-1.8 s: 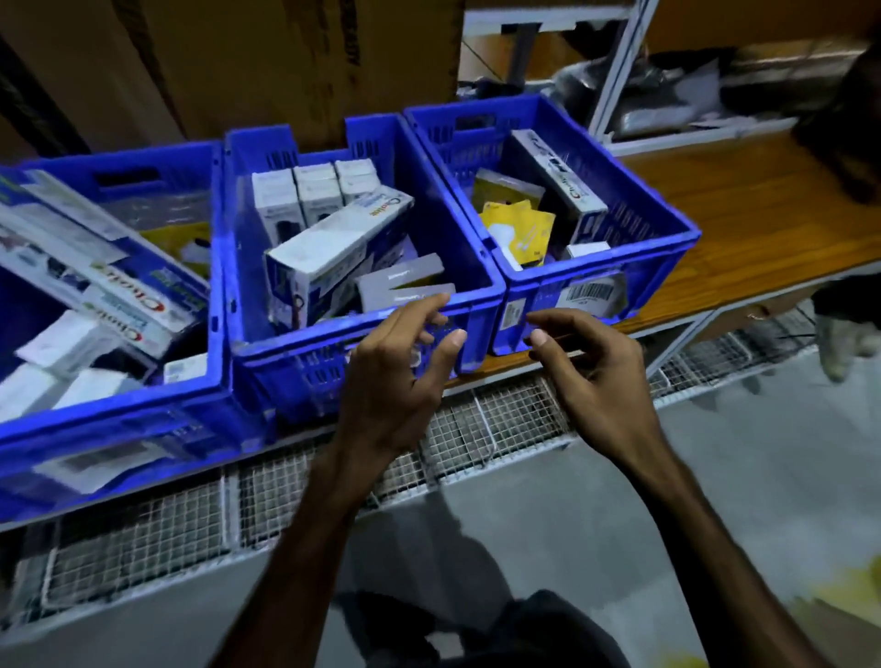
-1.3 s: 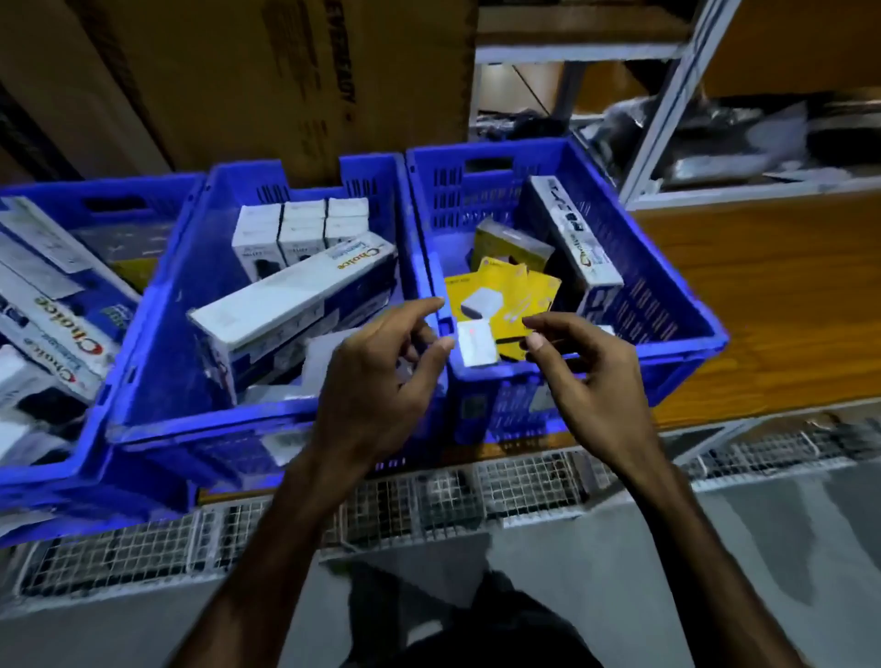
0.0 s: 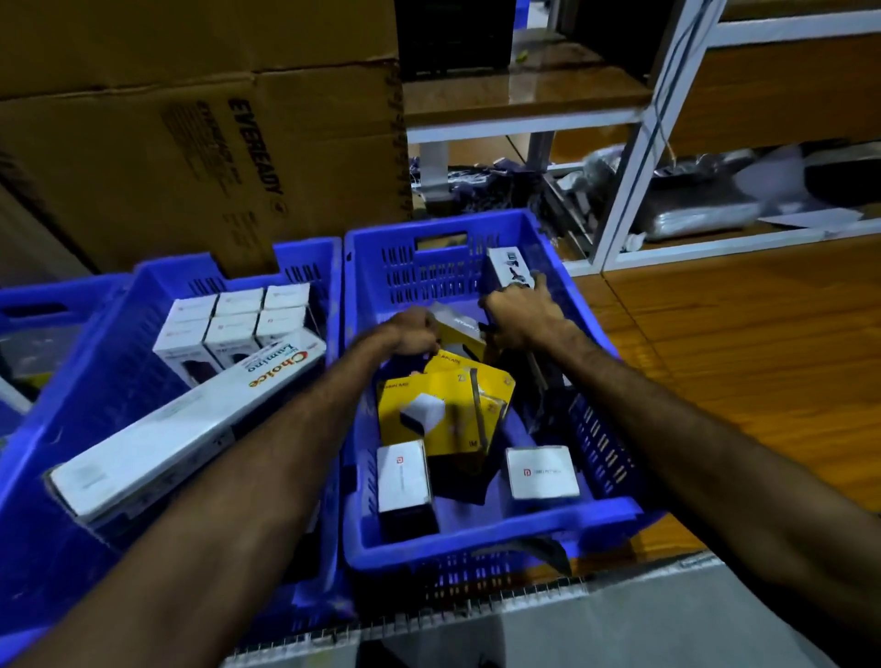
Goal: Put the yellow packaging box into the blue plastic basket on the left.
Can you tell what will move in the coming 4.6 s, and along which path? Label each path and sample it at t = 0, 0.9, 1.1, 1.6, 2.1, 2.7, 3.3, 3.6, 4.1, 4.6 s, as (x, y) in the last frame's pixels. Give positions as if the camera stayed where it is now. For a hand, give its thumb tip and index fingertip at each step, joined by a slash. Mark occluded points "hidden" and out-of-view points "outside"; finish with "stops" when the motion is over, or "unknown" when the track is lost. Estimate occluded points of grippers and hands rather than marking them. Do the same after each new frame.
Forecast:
yellow and grey packaging box: (454, 335) (435, 299) (380, 295) (47, 449) outside outside stops
yellow and grey packaging box: (472, 325) (458, 226) (465, 206) (174, 291) outside outside hidden hidden hidden hidden
left hand: (431, 348)/(433, 351) (392, 300)/(395, 268) (328, 318)/(316, 290) outside outside outside outside outside outside outside
right hand: (486, 334)/(491, 313) (478, 241)/(491, 244) (481, 220)/(494, 239) (179, 318)/(214, 290) outside outside outside outside outside outside

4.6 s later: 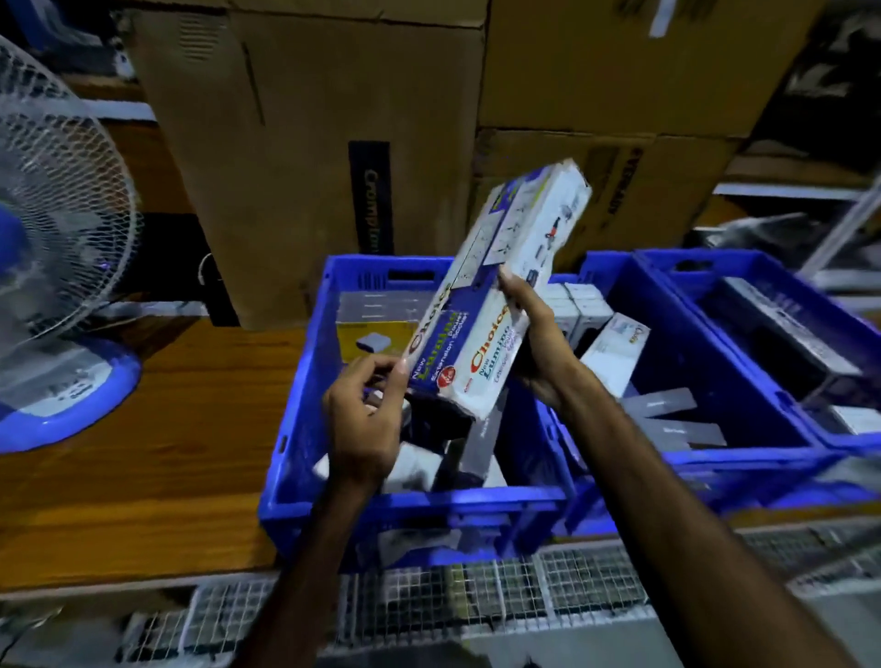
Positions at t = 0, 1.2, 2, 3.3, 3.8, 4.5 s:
long Choice extension board box: (493, 289) (837, 235) (729, 325) stops
small white Halley box: (786, 422) (786, 422) (786, 422) (811, 417) (790, 377) (551, 330)
small white Halley box: (872, 426) (872, 426) (872, 426) (846, 412) (861, 350) (686, 329)
left hand: (398, 361)/(406, 368) (751, 389)/(746, 383) (830, 358)/(829, 359) (849, 431)/(812, 385) (851, 369)/(795, 334) (606, 307)/(572, 274)
right hand: (492, 280)/(469, 287) (855, 233)/(873, 236) (784, 340)/(784, 342) (867, 412)/(813, 382) (878, 314)/(846, 308) (708, 335)/(680, 287)

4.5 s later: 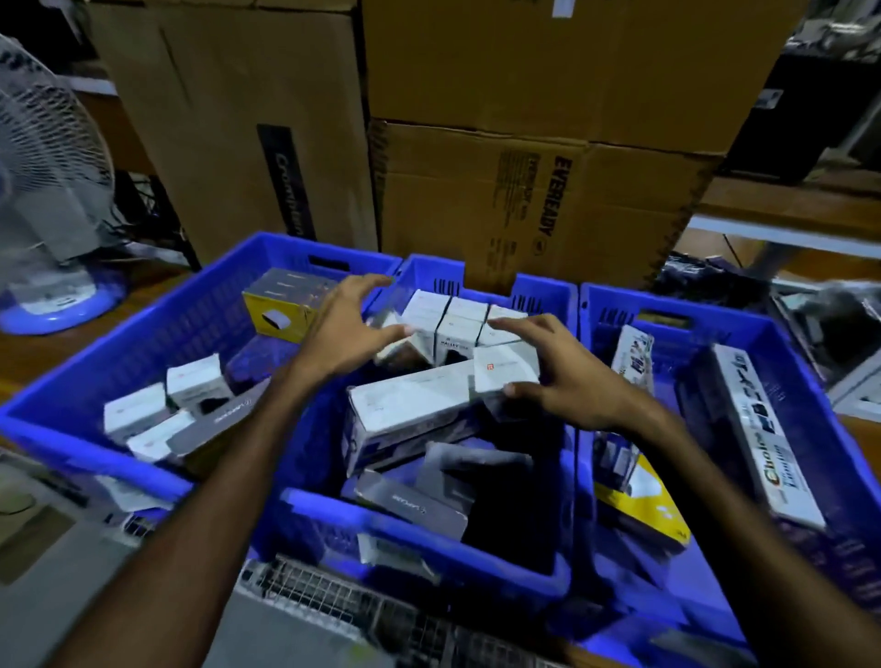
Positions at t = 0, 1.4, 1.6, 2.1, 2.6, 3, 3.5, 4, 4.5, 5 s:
small white Halley box: (505, 377) (499, 431) stops
yellow and grey packaging box: (644, 496) (644, 496) (644, 496) (662, 487) (662, 495) (717, 444) (700, 393) (700, 395) (690, 386) (597, 353)
yellow and grey packaging box: (674, 513) (674, 513) (674, 513) (674, 513) (674, 513) (674, 513) (635, 500) (637, 515) (785, 508) (706, 377)
left hand: (411, 327)/(392, 284) (438, 424)/(433, 370) (517, 452)/(511, 407) (699, 553)/(710, 525) (662, 511)/(696, 491) (748, 511)/(779, 405) (769, 437)/(720, 317) (764, 437)/(727, 316) (751, 425)/(714, 304) (655, 374)/(596, 274)
right hand: (501, 389)/(493, 323) (550, 432)/(547, 419) (641, 471)/(637, 465) (685, 507)/(672, 449) (706, 452)/(689, 418) (818, 410)/(794, 407) (661, 549)/(655, 518) (642, 527)/(703, 519) (800, 482)/(843, 506) (738, 398)/(750, 413)

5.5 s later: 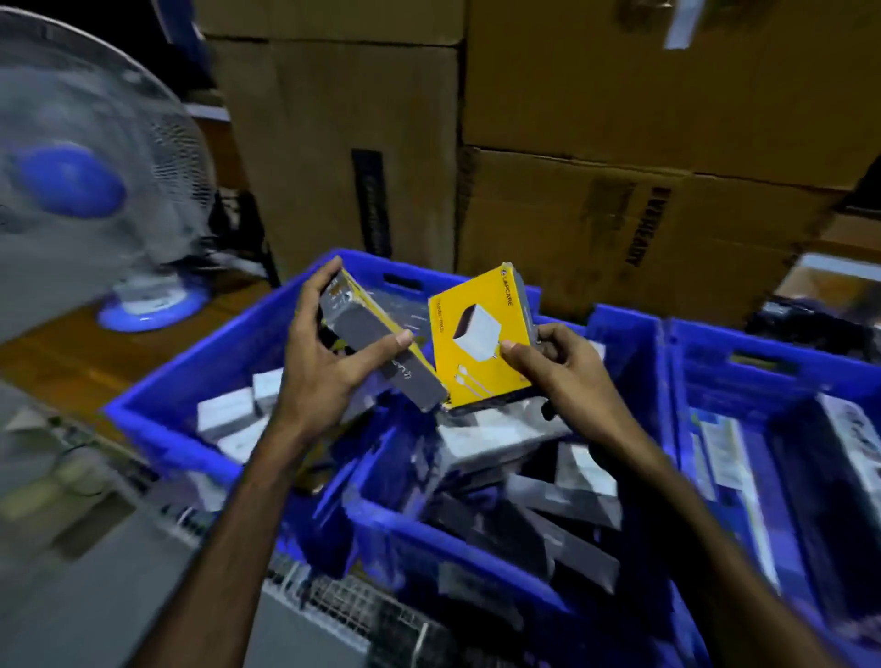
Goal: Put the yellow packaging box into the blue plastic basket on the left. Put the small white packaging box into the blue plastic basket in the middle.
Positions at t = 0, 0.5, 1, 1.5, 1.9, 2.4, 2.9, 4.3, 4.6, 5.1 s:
yellow and grey packaging box: (381, 340) (325, 324) (317, 361) (325, 373) stops
yellow and grey packaging box: (482, 337) (372, 326) (369, 369) stops
small white Halley box: hidden (238, 419) (238, 419) (238, 419) (242, 414) (246, 407) (208, 316) (469, 377) (473, 381) (466, 386)
small white Halley box: hidden (252, 442) (252, 442) (252, 442) (259, 441) (271, 436) (273, 372) (563, 362) (560, 366) (552, 393)
left hand: (411, 339)/(351, 266) (346, 317)/(309, 271) (314, 324)/(282, 293) (253, 377)/(252, 358) (222, 419)/(242, 379) (229, 419)/(237, 391) (174, 321)/(216, 267) (439, 375)/(478, 327) (444, 383)/(482, 332) (437, 374)/(476, 343)
right hand: (507, 344)/(516, 348) (367, 311)/(387, 301) (383, 301)/(385, 302) (324, 352)/(324, 354) (251, 427)/(238, 408) (252, 425)/(254, 398) (222, 367)/(243, 321) (584, 354)/(564, 323) (560, 343)/(553, 326) (548, 354)/(541, 357)

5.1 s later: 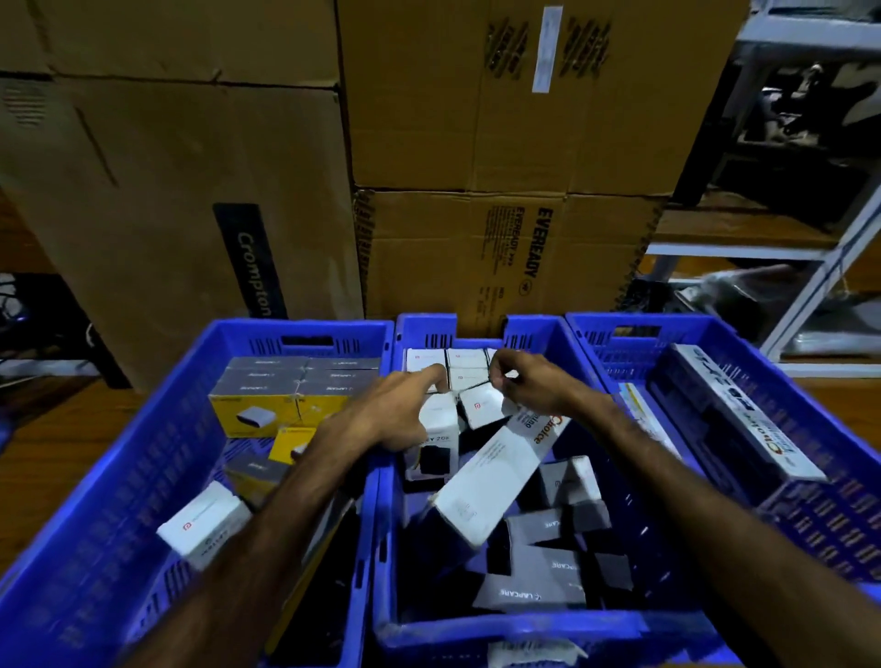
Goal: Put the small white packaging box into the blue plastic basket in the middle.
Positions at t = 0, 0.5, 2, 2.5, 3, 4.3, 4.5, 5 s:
small white Halley box: (569, 482) (569, 482) (569, 482) (569, 482) (569, 482) (572, 487) (559, 489) (542, 479)
small white Halley box: (432, 437) (445, 470) stops
small white Halley box: (485, 406) (520, 424) stops
long Choice extension board box: (498, 471) (498, 471) (530, 428) (557, 371) (743, 390) (727, 425) stops
yellow and grey packaging box: (567, 567) (567, 567) hidden hidden hidden (566, 537) (569, 578) (571, 580)
left hand: (412, 438)/(441, 392) (435, 460)/(447, 376) (526, 469)/(494, 398) (534, 414)/(526, 387) (644, 468)/(654, 466) (529, 524)/(541, 498) (522, 551)/(519, 511) (550, 597)/(538, 552)
right hand: (504, 380)/(500, 385) (509, 396)/(492, 386) (580, 402)/(609, 326) (595, 412)/(608, 380) (762, 399)/(776, 371) (587, 470)/(568, 451) (583, 496)/(563, 485) (586, 547)/(556, 501)

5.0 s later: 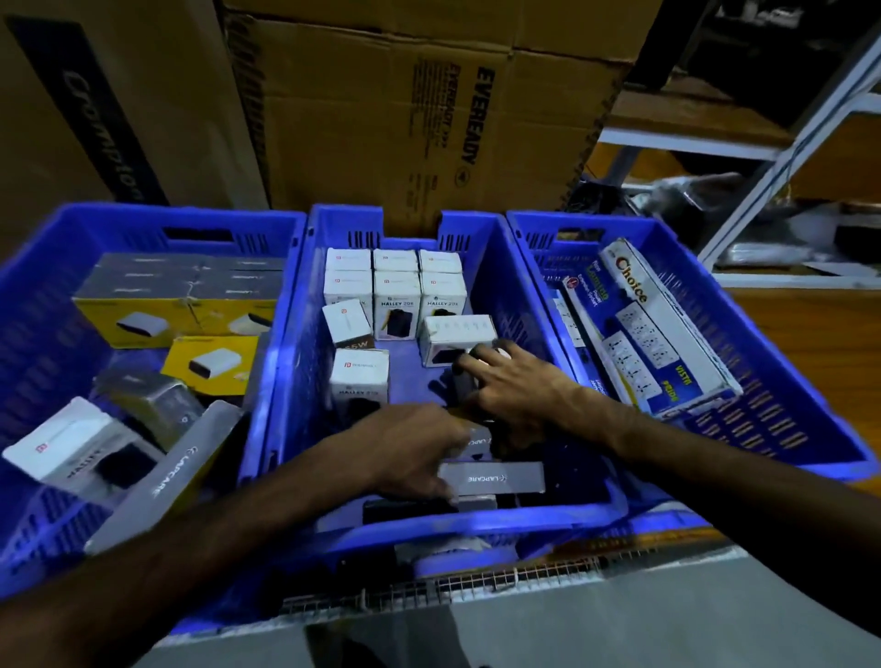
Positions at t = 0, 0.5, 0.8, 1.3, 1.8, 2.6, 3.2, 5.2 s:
small white Halley box: (468, 386) (464, 351) (479, 344) stops
yellow and grey packaging box: (485, 479) (501, 479) (492, 446) (273, 336) outside (48, 369) (48, 369) hidden
yellow and grey packaging box: (468, 438) (468, 438) (445, 361) (376, 260) (181, 291) (152, 336) stops
small white Halley box: (83, 453) (83, 453) (83, 453) (83, 453) (83, 453) (77, 459) (85, 443) outside
small white Halley box: hidden hidden (216, 540) (216, 540) (216, 540) (216, 540) (216, 540) (102, 497)
left hand: (459, 497)/(450, 457) (515, 491)/(488, 455) (493, 443)/(487, 409) (247, 351)/(222, 334) outside (45, 440)/(18, 411) (77, 454)/(59, 387) outside
right hand: (502, 449)/(478, 406) (471, 379)/(475, 360) (474, 375)/(497, 359) (416, 266)/(428, 252) (166, 281)/(213, 262) (185, 386)/(173, 379) (96, 463)/(80, 453) (127, 511)/(100, 477)

